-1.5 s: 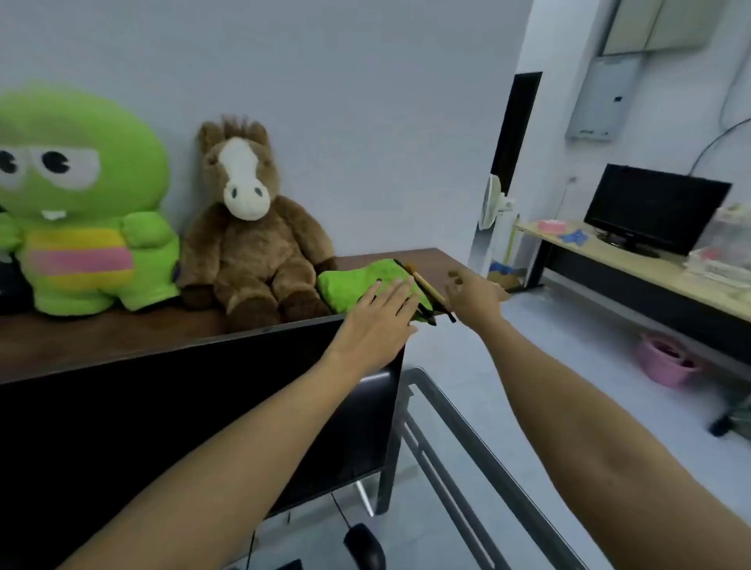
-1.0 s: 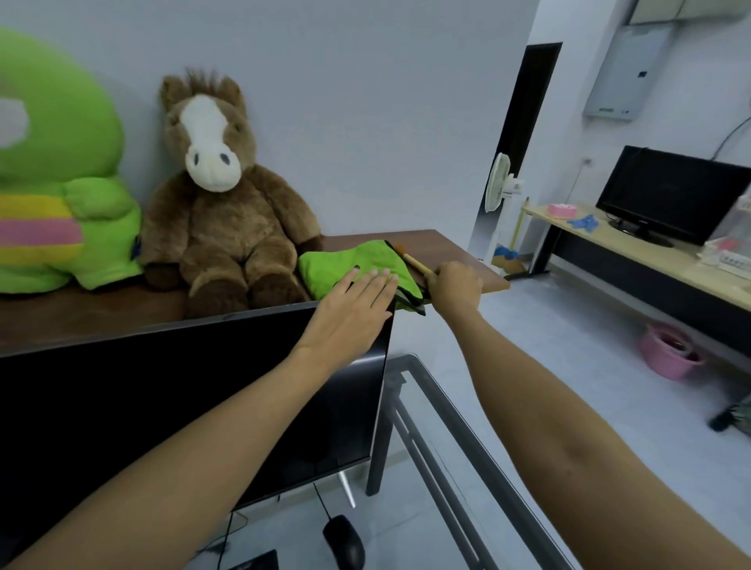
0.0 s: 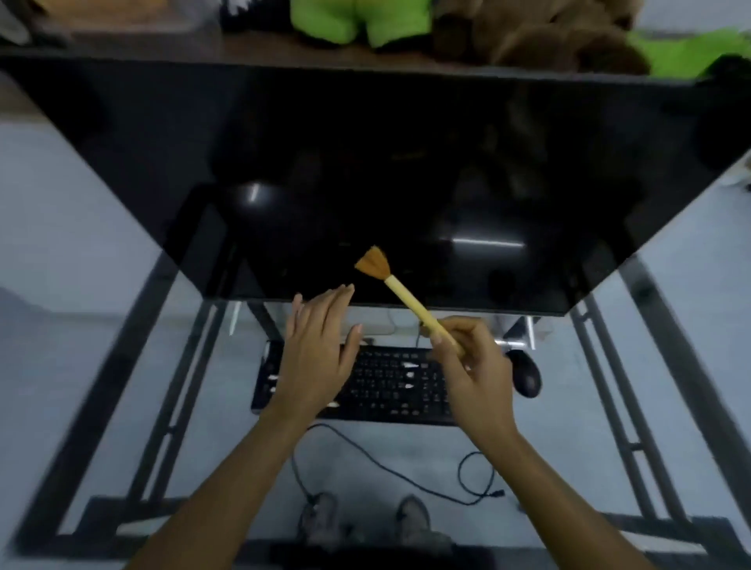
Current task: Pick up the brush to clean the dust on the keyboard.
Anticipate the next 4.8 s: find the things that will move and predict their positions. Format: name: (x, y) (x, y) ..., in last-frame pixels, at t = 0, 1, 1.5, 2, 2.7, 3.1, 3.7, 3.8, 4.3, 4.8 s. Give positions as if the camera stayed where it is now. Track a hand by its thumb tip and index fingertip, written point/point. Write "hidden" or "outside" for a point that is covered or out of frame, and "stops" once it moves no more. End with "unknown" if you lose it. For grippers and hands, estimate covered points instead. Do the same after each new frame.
small yellow-handled brush: (413, 303) (296, 338) (273, 368) (256, 411) (271, 408) (247, 441) (234, 416) (236, 433) (258, 349) (266, 379)
left hand: (356, 322)/(349, 288) (244, 389)/(245, 369) (242, 389)/(244, 369) (238, 389)/(243, 369) (238, 389)/(241, 369) (236, 389)/(241, 368) (229, 394)/(239, 369) (232, 390)/(241, 369) (226, 391)/(233, 369) (227, 391)/(234, 369)
right hand: (439, 332)/(436, 328) (325, 345)/(312, 339) (300, 373)/(286, 372) (277, 410)/(260, 410) (286, 416)/(284, 404) (255, 436)/(251, 432) (237, 418)/(236, 418) (235, 423)/(243, 437) (282, 350)/(275, 345) (292, 376)/(281, 381)

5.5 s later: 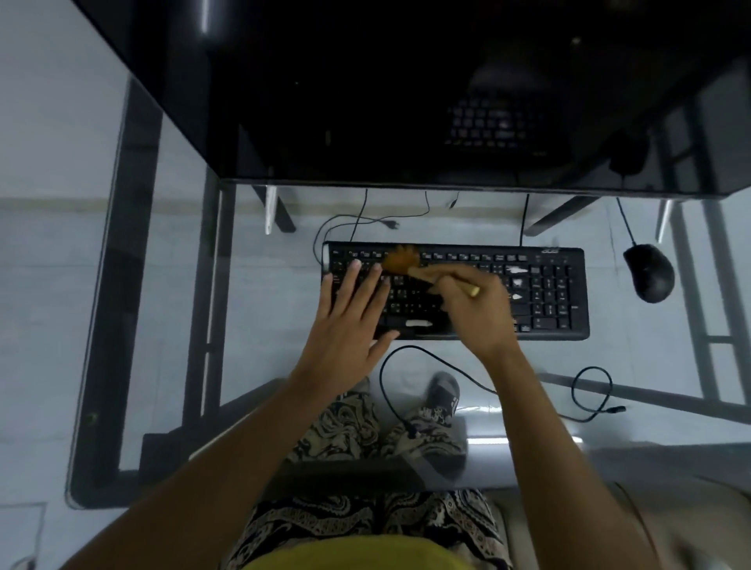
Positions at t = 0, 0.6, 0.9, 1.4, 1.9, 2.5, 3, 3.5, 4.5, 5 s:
small yellow-handled brush: (432, 275) (502, 257) (516, 270) (489, 360) (514, 348) (533, 350) (541, 324) (542, 258) (589, 269) (631, 315)
left hand: (394, 329)/(380, 285) (389, 325)/(382, 286) (397, 374)/(388, 326) (393, 374)/(383, 327) (392, 375)/(383, 328) (393, 374)/(382, 328) (394, 372)/(383, 327) (439, 342)/(429, 304) (494, 309)/(473, 285) (491, 314)/(476, 289)
right hand: (449, 275)/(429, 265) (503, 261)/(486, 250) (515, 284)/(502, 268) (492, 350)/(475, 350) (514, 347)/(492, 343) (539, 349)/(523, 347) (552, 331)/(532, 316) (544, 259)/(534, 247) (604, 270)/(586, 257) (632, 300)/(622, 320)

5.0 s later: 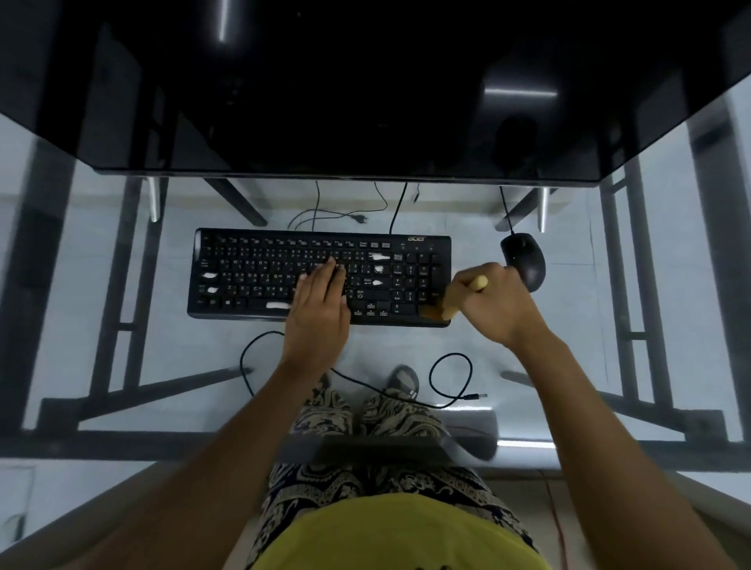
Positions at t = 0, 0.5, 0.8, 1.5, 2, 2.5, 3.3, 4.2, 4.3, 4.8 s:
small yellow-handled brush: (455, 300) (438, 297) (418, 325) (392, 334) (438, 318) (461, 290) (439, 264) (459, 256) (438, 288) (412, 330)
left hand: (340, 298)/(336, 274) (339, 312)/(335, 286) (336, 312)/(334, 287) (329, 321)/(335, 279) (326, 350)/(334, 307) (327, 350)/(333, 310) (328, 351)/(333, 311) (324, 349)/(334, 308) (326, 350)/(334, 310) (315, 355)/(324, 316)
right hand: (456, 285)/(447, 304) (437, 301)/(421, 305) (415, 324)/(403, 333) (386, 338)/(375, 331) (433, 326)/(430, 316) (459, 286)/(449, 288) (436, 261)/(431, 272) (458, 252)/(453, 251) (433, 285)/(423, 300) (420, 329)/(397, 326)

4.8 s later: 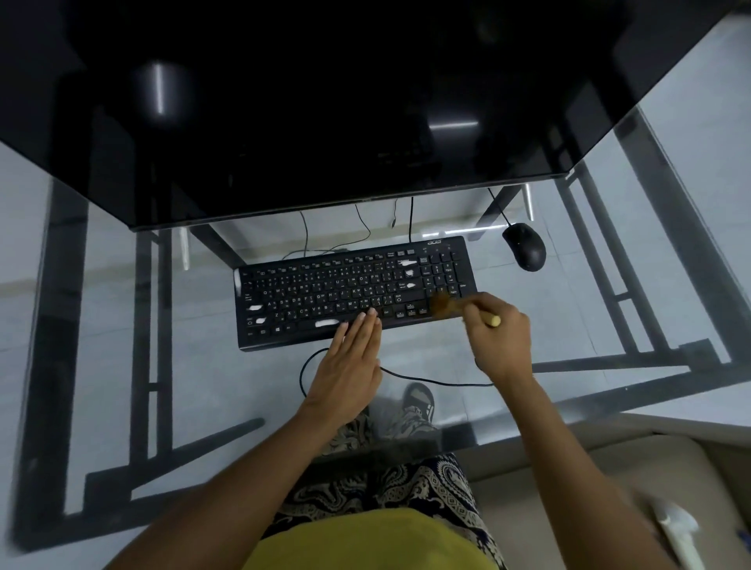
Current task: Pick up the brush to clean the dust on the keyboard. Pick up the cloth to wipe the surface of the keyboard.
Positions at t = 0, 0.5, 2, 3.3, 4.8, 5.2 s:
small yellow-handled brush: (465, 310) (401, 345) (346, 250) (634, 302) hidden hidden
left hand: (373, 359)/(370, 325) (298, 369)/(286, 336) (293, 371)/(280, 339) (587, 306)/(582, 271) outside unknown
right hand: (471, 309)/(452, 309) (405, 339)/(389, 340) (341, 249)/(335, 243) (626, 339)/(628, 312) outside unknown

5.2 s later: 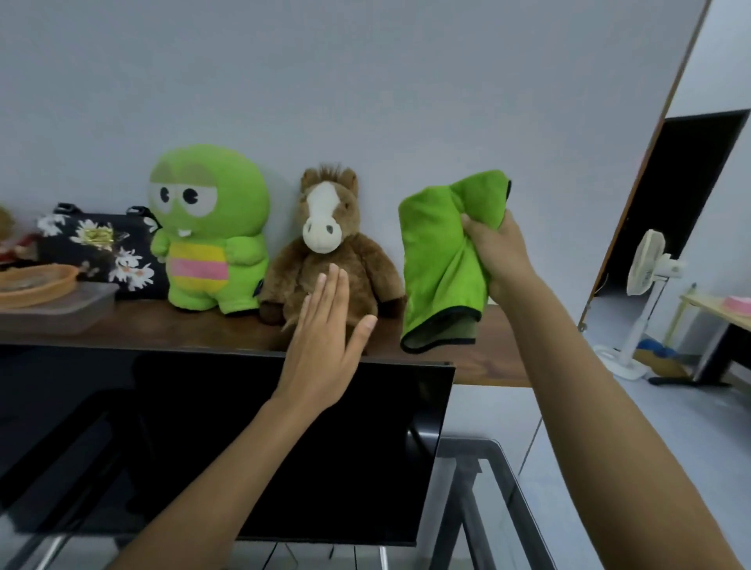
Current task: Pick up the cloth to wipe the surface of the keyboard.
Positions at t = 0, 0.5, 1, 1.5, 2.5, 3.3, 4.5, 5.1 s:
green cloth with black trim: (448, 261) (263, 436) outside outside outside outside outside outside
left hand: (372, 316)/(342, 267) (147, 424)/(134, 383) outside outside outside outside outside outside
right hand: (459, 216)/(468, 207) (255, 363)/(267, 350) outside outside outside outside outside outside

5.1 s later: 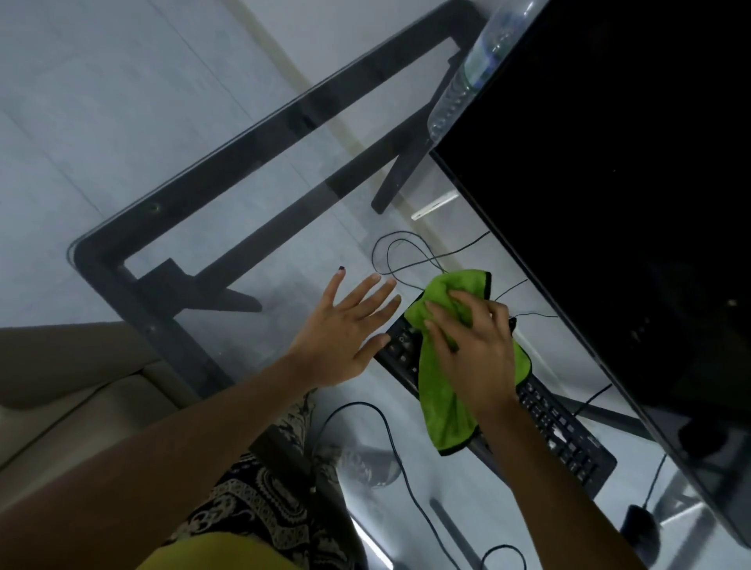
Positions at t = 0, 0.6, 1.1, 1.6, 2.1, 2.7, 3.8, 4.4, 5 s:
green cloth with black trim: (462, 357) (451, 375) (437, 371) (466, 403) (440, 404) (465, 431) (532, 439) (549, 456) (516, 447)
left hand: (385, 334)/(395, 296) (385, 329)/(394, 294) (384, 329)/(397, 298) (385, 331)/(408, 298) (382, 331)/(407, 303) (383, 331)/(409, 301) (394, 365)/(439, 354) (399, 371)/(440, 352) (403, 372)/(440, 352)
right hand: (432, 320)/(430, 303) (412, 347)/(416, 327) (413, 341)/(412, 309) (434, 389)/(420, 355) (410, 385)/(397, 361) (438, 408)/(434, 375) (561, 387)/(572, 377) (594, 415)/(605, 416) (545, 414)/(564, 400)

